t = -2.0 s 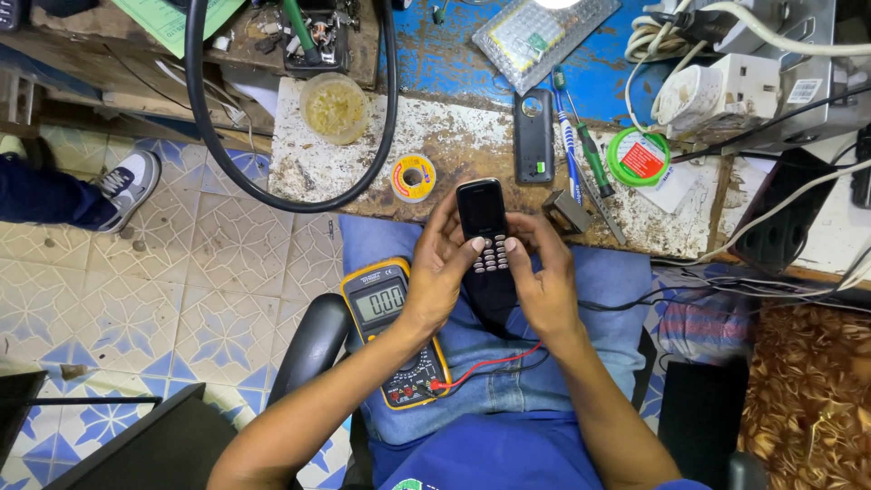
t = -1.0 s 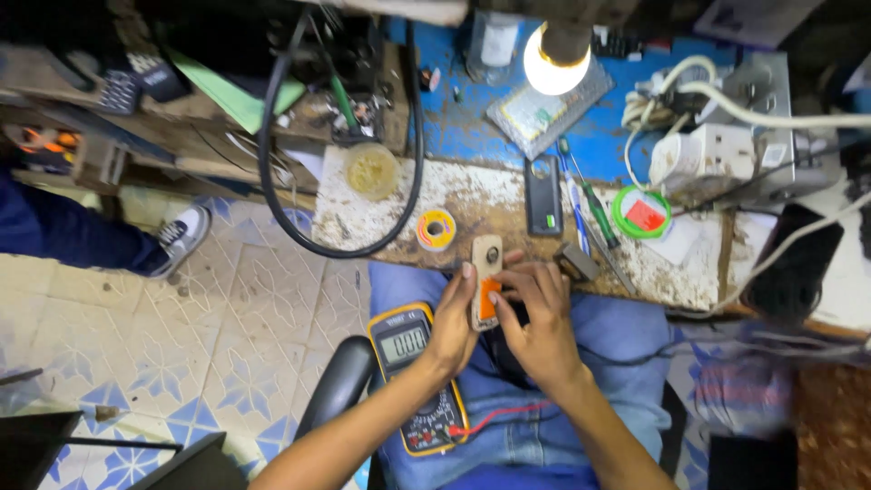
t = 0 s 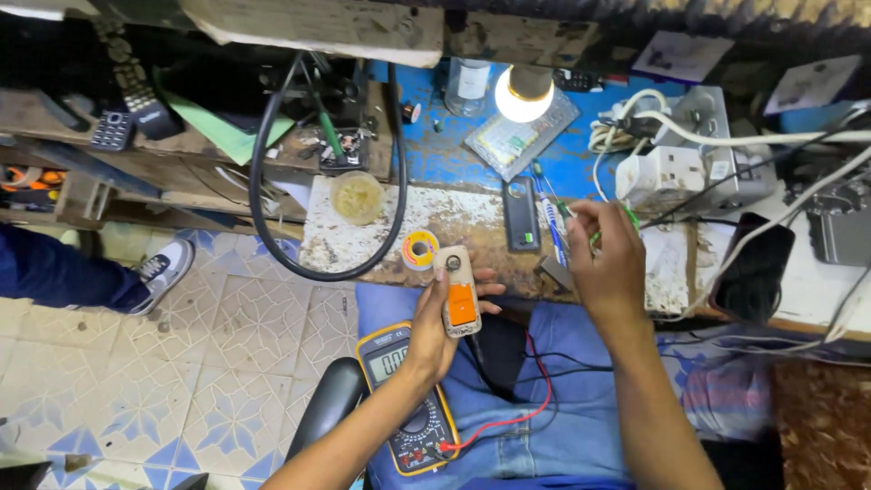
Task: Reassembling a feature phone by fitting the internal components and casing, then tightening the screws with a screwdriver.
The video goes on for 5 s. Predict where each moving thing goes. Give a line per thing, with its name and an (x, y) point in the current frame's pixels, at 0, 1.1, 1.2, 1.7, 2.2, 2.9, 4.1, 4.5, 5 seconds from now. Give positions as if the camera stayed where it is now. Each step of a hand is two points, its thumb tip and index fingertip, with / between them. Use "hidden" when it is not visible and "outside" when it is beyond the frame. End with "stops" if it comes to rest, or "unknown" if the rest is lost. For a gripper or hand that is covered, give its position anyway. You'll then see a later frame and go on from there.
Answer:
feature phone with orange battery: (457, 290) (482, 253) (483, 245) (487, 248) stops
green-handled screwdriver: (566, 212) (588, 236) (587, 236) (580, 235) (570, 274) (555, 282) stops
left hand: (442, 269)/(475, 257) (465, 231)/(498, 216) (467, 226)/(501, 212) (475, 227)/(510, 216) (473, 225)/(520, 219) (468, 224)/(520, 220) (470, 224)/(520, 219) stops
right hand: (564, 222)/(568, 211) (584, 236)/(591, 228) (586, 236)/(592, 230) (581, 232)/(584, 229) (583, 284)/(591, 277) (568, 294)/(575, 293) (566, 295)/(572, 296) (568, 285)/(572, 288) (567, 279)/(569, 279)

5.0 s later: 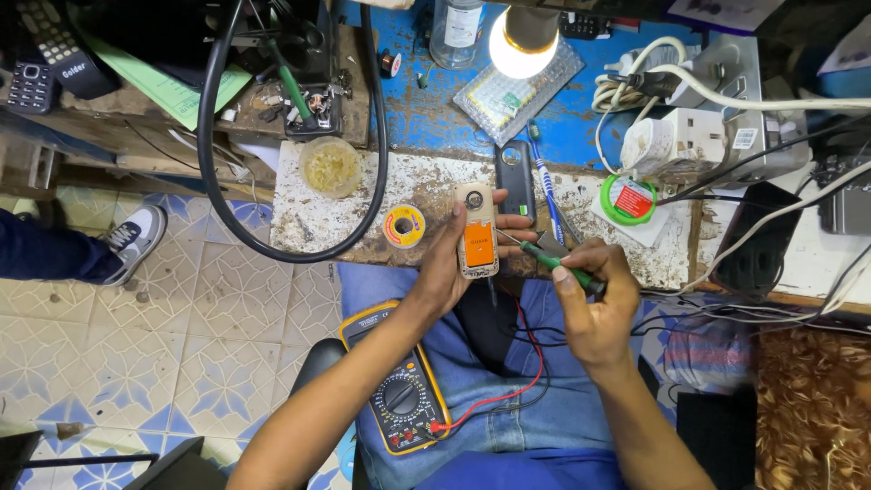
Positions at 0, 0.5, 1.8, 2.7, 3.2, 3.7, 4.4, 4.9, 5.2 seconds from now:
green-handled screwdriver: (550, 261) (540, 233) (524, 221) (523, 209) (521, 212) (571, 216) (579, 226) (568, 247) (555, 235)
left hand: (459, 206)/(506, 191) (455, 204)/(500, 190) (449, 202)/(490, 190) (445, 199)/(485, 187) (441, 199)/(483, 186) (445, 203)/(479, 184) (490, 210)/(515, 199) (463, 202)/(506, 183) (463, 204)/(502, 181)
right hand: (564, 263)/(567, 262) (535, 242)/(537, 231) (514, 232)/(538, 213) (510, 221)/(537, 205) (513, 223)/(528, 203) (570, 221)/(575, 212) (582, 227)/(590, 222) (577, 263)/(583, 252) (565, 251)/(566, 243)

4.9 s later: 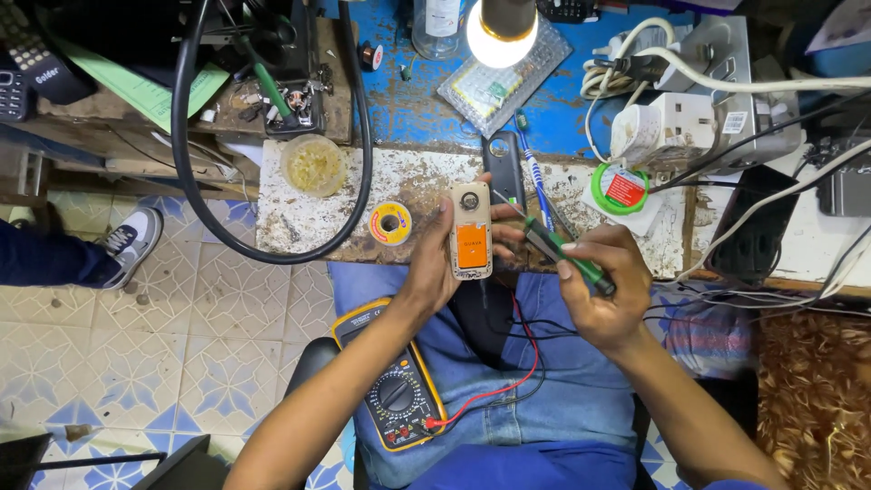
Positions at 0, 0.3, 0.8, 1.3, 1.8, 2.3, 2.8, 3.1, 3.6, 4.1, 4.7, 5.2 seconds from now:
green-handled screwdriver: (554, 242) (540, 231) (537, 231) (540, 227) (521, 199) (507, 184) (504, 180) (509, 184) (514, 172) (509, 176) (502, 181) (548, 183)
left hand: (447, 198)/(492, 177) (448, 200)/(488, 175) (448, 200)/(487, 174) (448, 203)/(487, 176) (449, 204)/(484, 181) (443, 201)/(480, 184) (441, 200)/(478, 185) (443, 200)/(484, 209) (441, 200)/(485, 209) (440, 198)/(481, 206) stops
right hand: (563, 259)/(570, 247) (551, 246)/(552, 238) (546, 244)/(545, 235) (548, 237)/(548, 232) (532, 206)/(527, 203) (504, 190)/(533, 180) (506, 189)/(521, 175) (497, 193)/(521, 173) (504, 184)/(525, 167) (495, 183)/(524, 168) (491, 189)/(500, 169) (540, 179)/(550, 177)

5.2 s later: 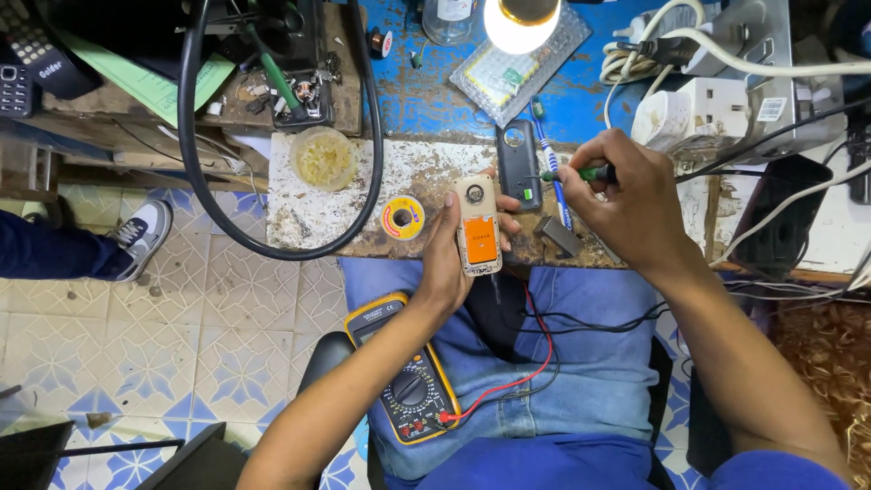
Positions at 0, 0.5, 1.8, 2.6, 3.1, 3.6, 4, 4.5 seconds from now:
green-handled screwdriver: (572, 174) (568, 182) (575, 281) stops
left hand: (449, 191)/(501, 192) (450, 193)/(502, 181) (438, 198)/(480, 170) stops
right hand: (562, 170)/(573, 167) (561, 179)/(568, 176) (593, 284)/(607, 288) (594, 275)/(604, 282) (592, 274)/(602, 281) (589, 281)/(601, 285) (586, 285)/(596, 289) (584, 286)/(594, 289)

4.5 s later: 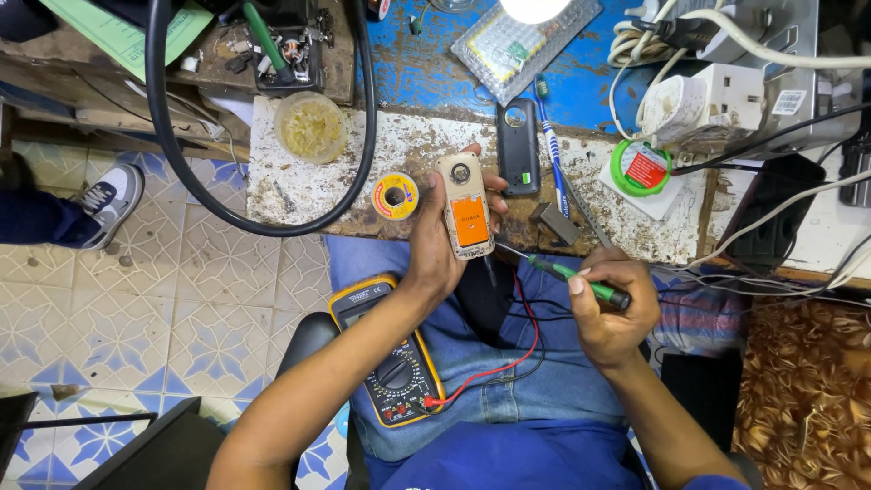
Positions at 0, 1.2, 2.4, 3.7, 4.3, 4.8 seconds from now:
green-handled screwdriver: (562, 272) (535, 243) (542, 250) (541, 276) (579, 219) (559, 217)
left hand: (432, 176)/(477, 147) (431, 176)/(473, 169) (427, 173)/(473, 178) (429, 179)/(478, 151) stops
right hand: (577, 276)/(585, 280) (530, 250)/(553, 243) (536, 261)/(557, 246) (533, 286)/(533, 268) (581, 217)/(589, 214) (559, 217)/(564, 209)

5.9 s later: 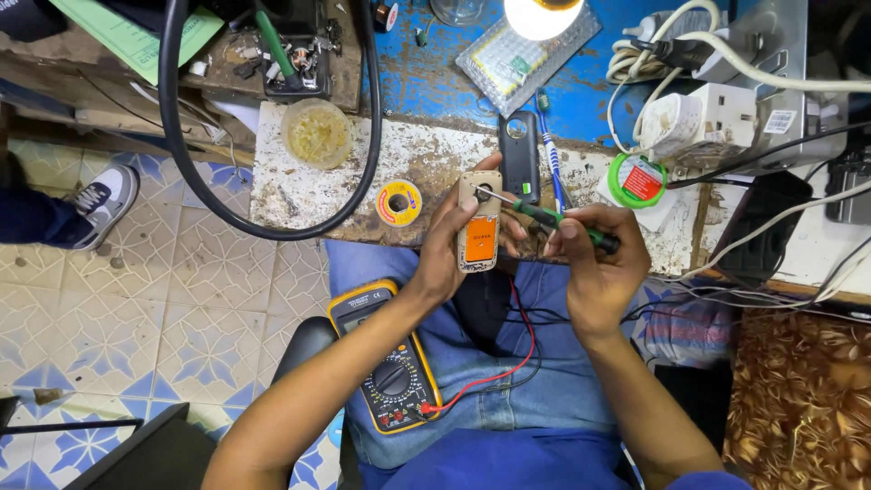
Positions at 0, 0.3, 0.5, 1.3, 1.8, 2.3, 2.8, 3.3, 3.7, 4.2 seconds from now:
green-handled screwdriver: (547, 216) (539, 208) (539, 208) (540, 206) (512, 175) (512, 182) (509, 177) (503, 175) (506, 177) (586, 202)
left hand: (472, 202)/(493, 155) (474, 203)/(497, 156) (474, 203)/(496, 157) (480, 202)/(491, 155) (477, 199)/(485, 155) (476, 198)/(485, 157) (472, 199)/(483, 156) (476, 199)/(483, 157) (478, 201)/(486, 159) (449, 185)/(484, 151)
right hand: (569, 218)/(572, 214) (563, 211)/(566, 206) (560, 210)/(563, 205) (543, 211)/(548, 201) (513, 171)/(563, 183) (511, 195)/(523, 170) (491, 187)/(539, 181) (502, 187)/(528, 180) (499, 185)/(536, 186) (581, 202)/(593, 195)

